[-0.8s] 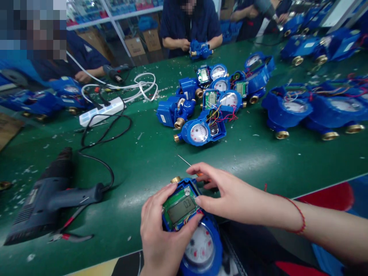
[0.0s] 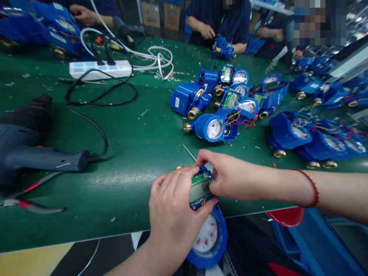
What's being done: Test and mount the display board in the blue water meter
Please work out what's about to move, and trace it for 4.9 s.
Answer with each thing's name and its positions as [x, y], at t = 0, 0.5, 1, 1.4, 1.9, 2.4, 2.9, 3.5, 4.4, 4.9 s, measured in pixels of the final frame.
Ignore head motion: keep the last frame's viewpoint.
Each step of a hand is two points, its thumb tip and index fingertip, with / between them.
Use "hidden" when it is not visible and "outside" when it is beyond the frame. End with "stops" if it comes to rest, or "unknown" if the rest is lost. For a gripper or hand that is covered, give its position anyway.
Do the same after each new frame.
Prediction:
blue water meter with display board: [204, 216] [203, 216] [205, 216] [205, 216] [205, 216] [206, 215] [199, 212] [203, 204] stops
left hand: [208, 194]/[199, 171] [206, 193]/[198, 172] [208, 193]/[198, 171] [209, 194]/[198, 171] [207, 192]/[196, 169] [203, 191]/[193, 171] [202, 193]/[194, 171] [193, 194]/[210, 185] [193, 192]/[205, 183] [194, 195]/[202, 186]
right hand: [214, 186]/[199, 171] [215, 190]/[197, 171] [215, 186]/[209, 189] [215, 188]/[203, 189] [212, 188]/[203, 186] [212, 185]/[198, 180] [215, 165]/[208, 168] [213, 202]/[204, 166] [210, 199]/[202, 167] [208, 200]/[198, 169]

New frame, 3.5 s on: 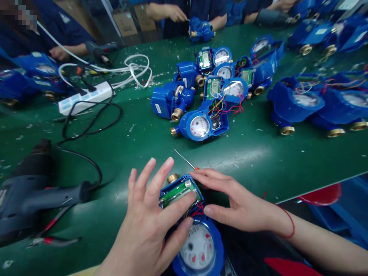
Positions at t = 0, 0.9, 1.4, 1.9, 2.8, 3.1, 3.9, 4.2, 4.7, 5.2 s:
blue water meter with display board: [190, 221] [191, 218] [188, 219] [186, 219] [186, 229] [189, 242] [192, 260] [192, 263] [187, 274] outside
left hand: [180, 210]/[196, 197] [181, 206]/[193, 194] [182, 210]/[189, 198] [182, 211]/[189, 196] [187, 217]/[177, 187] [194, 235]/[164, 201] [189, 249]/[195, 245] [193, 260]/[202, 246] unknown
right hand: [202, 215]/[188, 175] [199, 212]/[188, 176] [196, 213]/[183, 180] [195, 211]/[183, 179] [195, 239]/[183, 176] [200, 255]/[186, 180] outside/[187, 188] [202, 274]/[189, 190] [200, 268]/[192, 200] [197, 267]/[190, 198]

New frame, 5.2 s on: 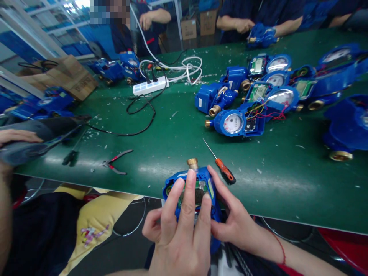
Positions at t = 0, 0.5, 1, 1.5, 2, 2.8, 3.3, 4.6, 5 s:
blue water meter with display board: [193, 212] [193, 211] [194, 212] [195, 211] [195, 213] [197, 211] [200, 210] [198, 210] [195, 209]
left hand: [201, 215]/[208, 199] [199, 214]/[206, 200] [199, 211]/[209, 201] [202, 211]/[209, 195] [201, 205]/[215, 198] [196, 194]/[195, 203] [201, 196]/[207, 196] [201, 185]/[206, 195] [183, 182]/[177, 180]
right hand: [201, 217]/[210, 169] [202, 220]/[211, 169] [202, 220]/[211, 169] [202, 221]/[210, 168] [203, 224]/[207, 169] [204, 221]/[207, 167] [203, 222]/[206, 167] [200, 224]/[203, 168] [201, 226]/[202, 169]

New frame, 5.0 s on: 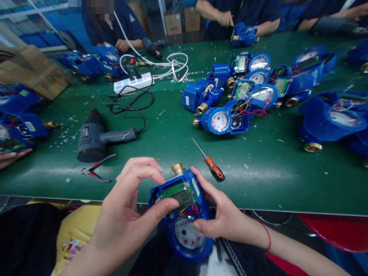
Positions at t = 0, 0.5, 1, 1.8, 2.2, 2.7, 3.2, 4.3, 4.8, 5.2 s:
blue water meter with display board: [184, 215] [184, 215] [187, 214] [185, 212] [185, 214] [186, 213] [188, 211] [190, 209] [193, 189] [196, 182]
left hand: [170, 188]/[163, 186] [173, 199]/[186, 202] [184, 193]/[192, 198] [174, 191]/[166, 197] [170, 193]/[177, 206] [179, 195]/[192, 199] [181, 189]/[191, 196] [173, 213]/[152, 171] [171, 199]/[159, 175] [176, 182]/[165, 166]
right hand: [191, 230]/[191, 169] [192, 230]/[192, 169] [191, 226]/[191, 167] [191, 228]/[190, 168] [192, 228]/[192, 169] [192, 227]/[192, 167] [190, 227]/[192, 166] [202, 219]/[195, 166] [198, 185]/[179, 145] [195, 176]/[166, 163]

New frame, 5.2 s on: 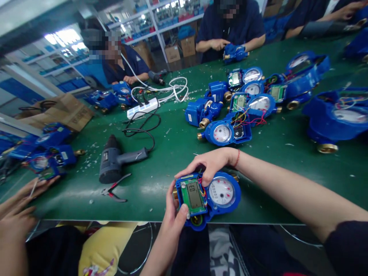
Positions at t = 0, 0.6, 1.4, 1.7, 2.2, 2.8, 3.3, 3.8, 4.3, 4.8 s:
blue water meter with display board: [206, 196] [200, 195] [199, 198] [199, 197] [201, 199] [201, 200] [200, 197] [205, 197] [209, 200] [214, 202]
left hand: [186, 197]/[175, 182] [190, 197]/[190, 188] [194, 201]/[190, 190] [194, 203]/[190, 191] [195, 204]/[190, 191] [196, 206]/[189, 191] [192, 202]/[189, 191] [192, 203]/[190, 190] [191, 173]/[197, 167] [203, 174]/[207, 166]
right hand: [203, 190]/[176, 179] [199, 178]/[196, 178] [193, 190]/[188, 186] [192, 189]/[192, 187] [193, 190]/[188, 189] [189, 189]/[188, 191] [202, 172]/[195, 178] [210, 178]/[205, 169] [216, 203]/[213, 184] [224, 214]/[223, 187]

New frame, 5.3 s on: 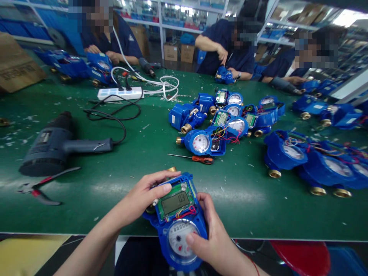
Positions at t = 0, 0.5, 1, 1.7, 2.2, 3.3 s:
blue water meter with display board: [179, 219] [180, 215] [180, 209] [178, 209] [177, 207] [177, 210]
left hand: [174, 185]/[181, 175] [174, 175]/[179, 172] [170, 195]/[186, 193] [167, 191]/[185, 188] [169, 187]/[183, 187] [157, 183]/[157, 187]
right hand: [185, 237]/[192, 201] [187, 228]/[190, 200] [184, 221]/[187, 197] [184, 221]/[186, 198] [183, 218]/[186, 198] [182, 228]/[185, 202]

